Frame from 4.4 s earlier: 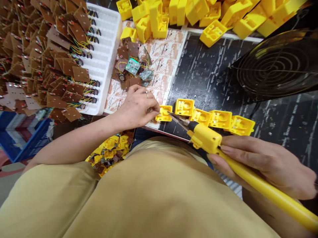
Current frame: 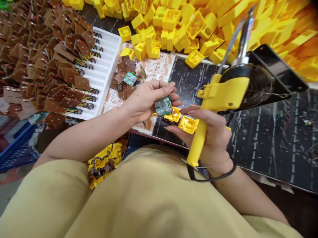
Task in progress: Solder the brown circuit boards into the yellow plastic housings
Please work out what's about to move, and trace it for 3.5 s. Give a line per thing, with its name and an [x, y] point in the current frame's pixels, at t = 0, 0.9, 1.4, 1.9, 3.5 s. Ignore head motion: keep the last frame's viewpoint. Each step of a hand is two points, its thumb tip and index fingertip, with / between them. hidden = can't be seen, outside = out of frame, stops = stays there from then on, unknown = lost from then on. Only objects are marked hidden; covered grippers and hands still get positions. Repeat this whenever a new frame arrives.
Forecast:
yellow soldering gun: [224, 94] [234, 85] [221, 104] [217, 135] [211, 129]
green-faced circuit board with wires: [163, 106] [164, 122] hidden hidden hidden
left hand: [175, 85]/[171, 95] [178, 114]/[178, 112] [166, 102]/[164, 104] [162, 110]/[162, 112] [169, 107]/[166, 110]
right hand: [168, 129]/[186, 116] [180, 123]/[201, 108] [195, 126]/[200, 120] [219, 149]/[228, 134] [211, 143]/[220, 131]

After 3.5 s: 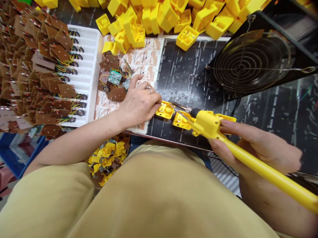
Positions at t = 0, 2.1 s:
yellow soldering gun: [207, 125] [199, 101]
left hand: [159, 103]/[159, 106] [111, 98]/[115, 102]
right hand: [208, 140]/[216, 128] [172, 128]/[177, 114]

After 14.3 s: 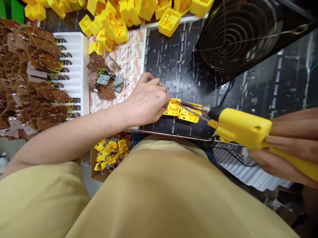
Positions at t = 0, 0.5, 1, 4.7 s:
yellow soldering gun: hidden [230, 88] [206, 81] [204, 119]
yellow plastic housing: [172, 107] [171, 107] [150, 112] hidden
yellow plastic housing: [190, 112] [190, 112] [178, 105] [169, 104]
left hand: [164, 105]/[158, 109] [164, 105]/[160, 107] [153, 117]/[156, 99] [161, 97]/[160, 99]

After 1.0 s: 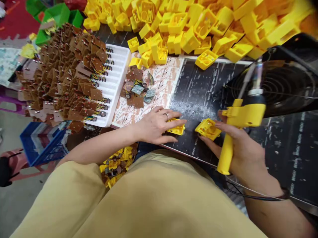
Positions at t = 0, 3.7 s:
yellow soldering gun: [243, 116] [238, 150]
yellow plastic housing: [208, 129] [196, 125]
left hand: [178, 133]/[184, 117] [189, 116]/[187, 118]
right hand: [201, 137]/[209, 124] [243, 168]/[246, 170]

